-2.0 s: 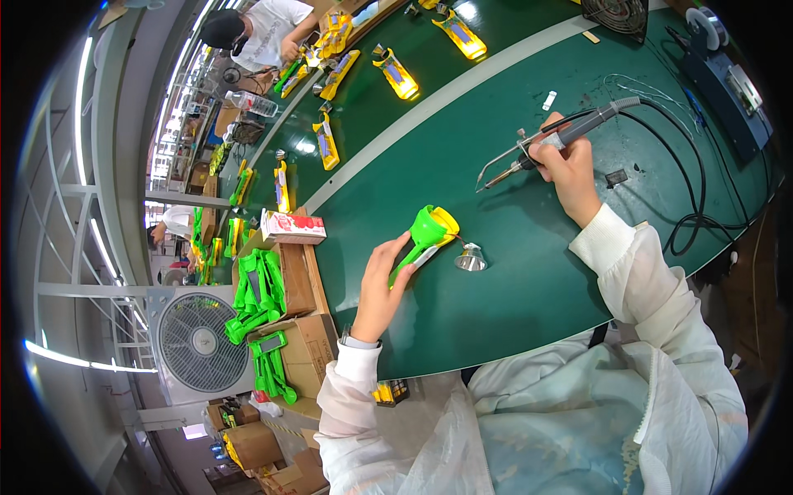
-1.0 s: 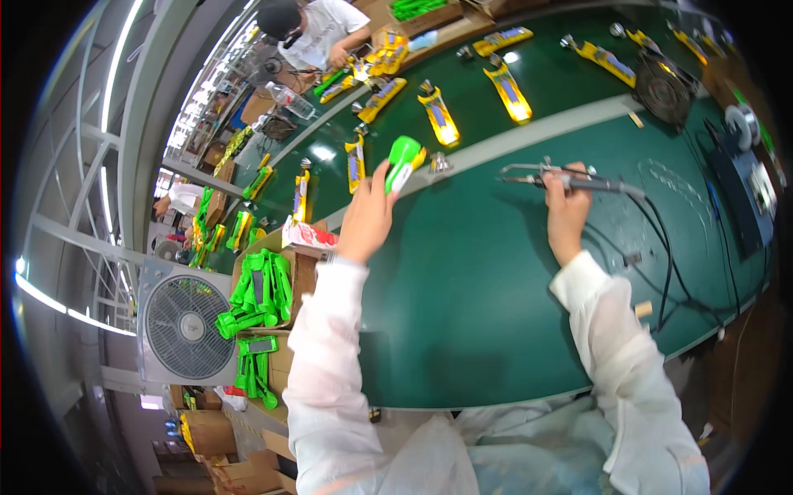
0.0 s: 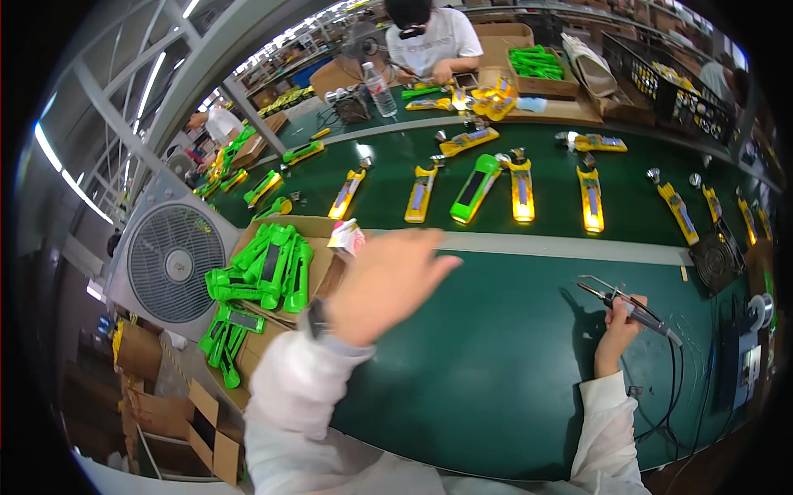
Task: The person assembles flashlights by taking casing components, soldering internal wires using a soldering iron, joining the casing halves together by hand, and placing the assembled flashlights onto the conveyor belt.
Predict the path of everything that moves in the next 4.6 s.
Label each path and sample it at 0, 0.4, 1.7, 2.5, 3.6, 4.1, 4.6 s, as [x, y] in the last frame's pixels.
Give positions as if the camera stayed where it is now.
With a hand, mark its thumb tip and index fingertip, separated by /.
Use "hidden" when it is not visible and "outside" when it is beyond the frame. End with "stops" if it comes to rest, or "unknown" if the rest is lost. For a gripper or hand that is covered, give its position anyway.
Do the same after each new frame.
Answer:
yellow casing half with battery and wiring: [346, 194] [346, 194] [422, 392] [406, 400] [481, 380] [483, 376] [486, 367]
left hand: [440, 256]/[427, 235] [328, 207]/[312, 206] [392, 440]/[377, 412] [448, 435]/[433, 431] [448, 387]/[441, 377] [452, 382]/[442, 381] [463, 376]/[454, 375]

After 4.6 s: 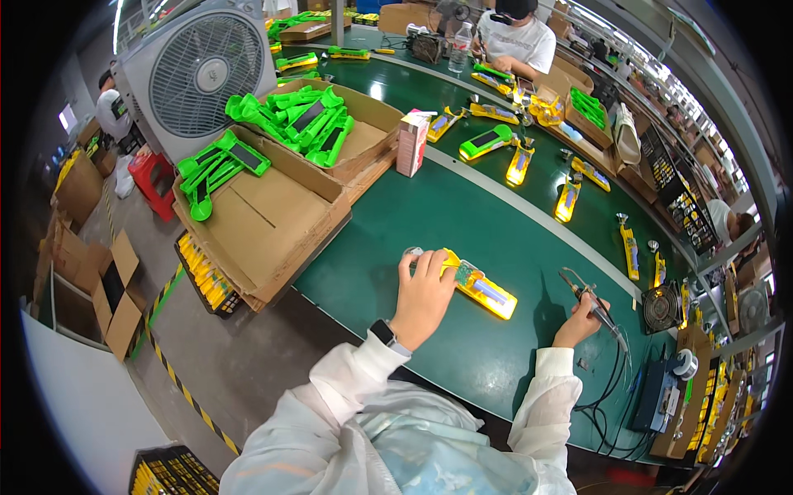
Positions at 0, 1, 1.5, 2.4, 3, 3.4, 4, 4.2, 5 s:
soldering iron with solder feeder: [596, 307] [597, 318] [597, 381] [575, 388] [553, 393] [550, 389] [554, 388] stops
green casing half with solar panel: hidden [206, 183] [213, 204] [469, 341] [476, 345] [469, 341] [461, 341] [460, 338] [456, 347]
left hand: [453, 283]/[447, 277] [214, 195]/[214, 196] [187, 238]/[188, 227] [423, 359]/[440, 347] [469, 361]/[491, 346] [463, 355]/[489, 340] [429, 351]/[437, 328] [426, 342]/[439, 328] [423, 354]/[436, 339]
right hand: [588, 293]/[589, 299] [588, 305]/[589, 308] [596, 368]/[594, 373] [569, 376]/[577, 381] [543, 380]/[561, 381] [536, 380]/[557, 379] [545, 381]/[563, 380] [544, 380]/[562, 380] [550, 380]/[566, 380]

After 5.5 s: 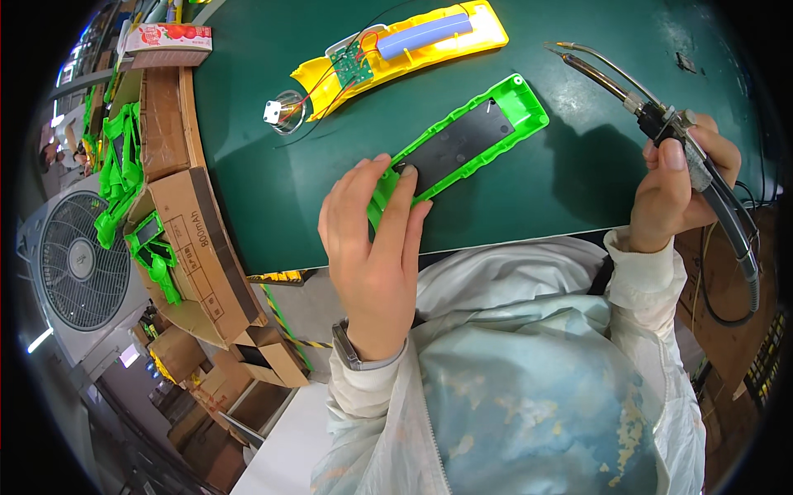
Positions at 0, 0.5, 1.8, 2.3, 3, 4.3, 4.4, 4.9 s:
soldering iron with solder feeder: [678, 139] [676, 135] [673, 144] [687, 132] [716, 75] hidden hidden hidden
green casing half with solar panel: [451, 148] [453, 148] [394, 129] stops
left hand: [412, 205]/[406, 175] [410, 204]/[405, 171] [409, 147]/[392, 140] [380, 135]/[368, 127] [421, 158]/[414, 157] [415, 130]/[407, 122] [409, 132]/[404, 128] [414, 137]/[407, 129]
right hand: [664, 138]/[689, 125] [664, 135]/[689, 123] [652, 134]/[680, 126] [721, 116]/[703, 128] unknown

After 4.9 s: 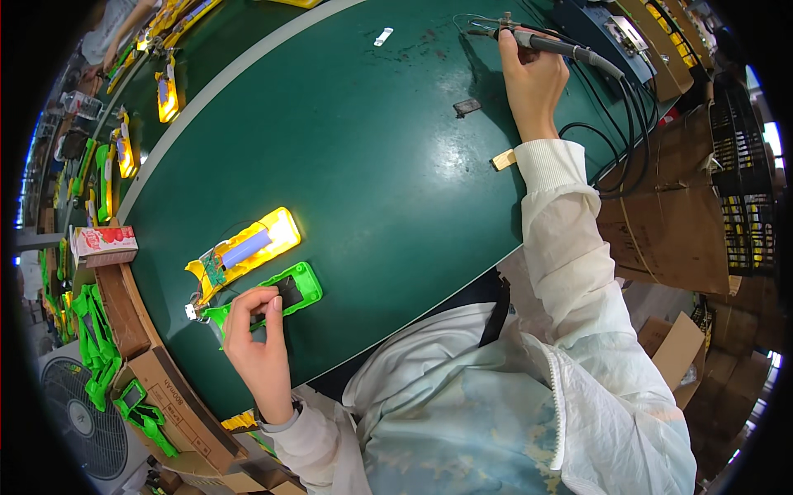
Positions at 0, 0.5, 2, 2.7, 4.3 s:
soldering iron with solder feeder: [543, 42] [542, 43] [372, 248] [479, 249] [463, 256]
left hand: [276, 301]/[270, 297] [270, 306]/[264, 305] [284, 289]/[279, 292] [356, 272]/[350, 277] [355, 266]/[348, 272]
right hand: [501, 33]/[516, 35] [501, 34]/[516, 36] [344, 266]/[350, 239] [458, 259]/[480, 218] [434, 262]/[452, 230]

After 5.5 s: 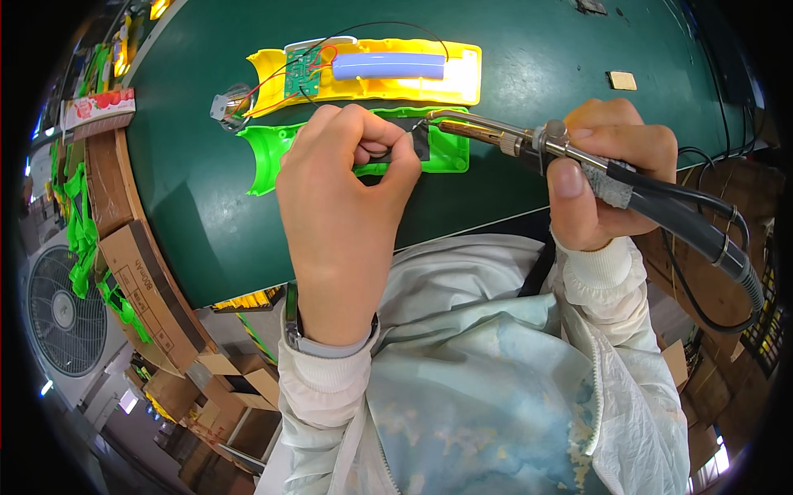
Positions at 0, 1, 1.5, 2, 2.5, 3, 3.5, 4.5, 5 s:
soldering iron with solder feeder: [597, 173] [615, 175] [611, 163] [618, 166] [637, 99] [531, 93] [517, 91] [508, 95] [506, 95]
yellow casing half with battery and wiring: [364, 72] [354, 66] [243, 149] [316, 154] stops
green casing half with solar panel: [359, 142] [357, 131] [299, 122] [359, 86] stops
left hand: [396, 146]/[386, 148] [284, 136]/[260, 109] [308, 174]/[291, 169] [292, 167]/[296, 143] [294, 96]/[294, 81] [334, 85]/[322, 78] [329, 77]/[304, 95] [339, 82]/[327, 76] [333, 80]/[328, 74]
right hand: [544, 162]/[590, 130] [571, 165]/[614, 133] [584, 157]/[620, 124] [592, 157]/[625, 130] [622, 100]/[636, 59] [490, 89]/[537, 54] [473, 98]/[518, 54] [471, 102]/[506, 54] [465, 107]/[501, 60]

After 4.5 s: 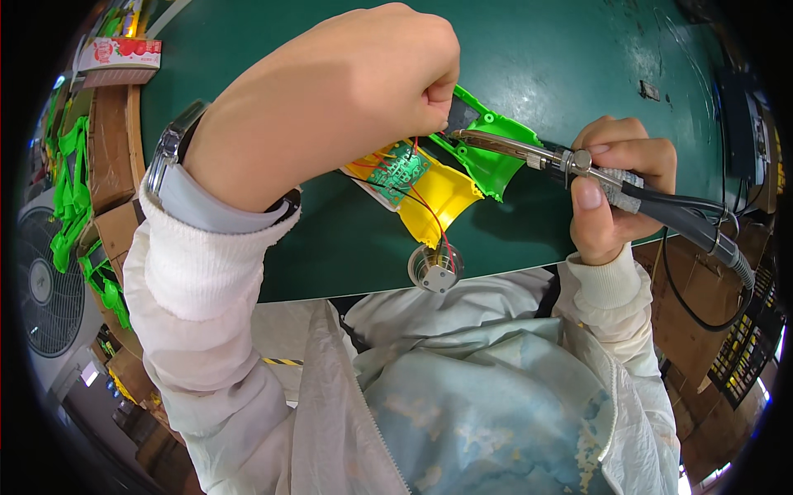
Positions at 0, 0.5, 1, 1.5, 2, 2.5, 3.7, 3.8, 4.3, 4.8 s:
soldering iron with solder feeder: [603, 183] [602, 182] [602, 186] [602, 190] [602, 189] [602, 188] [626, 205] [627, 207] [606, 189] [601, 188]

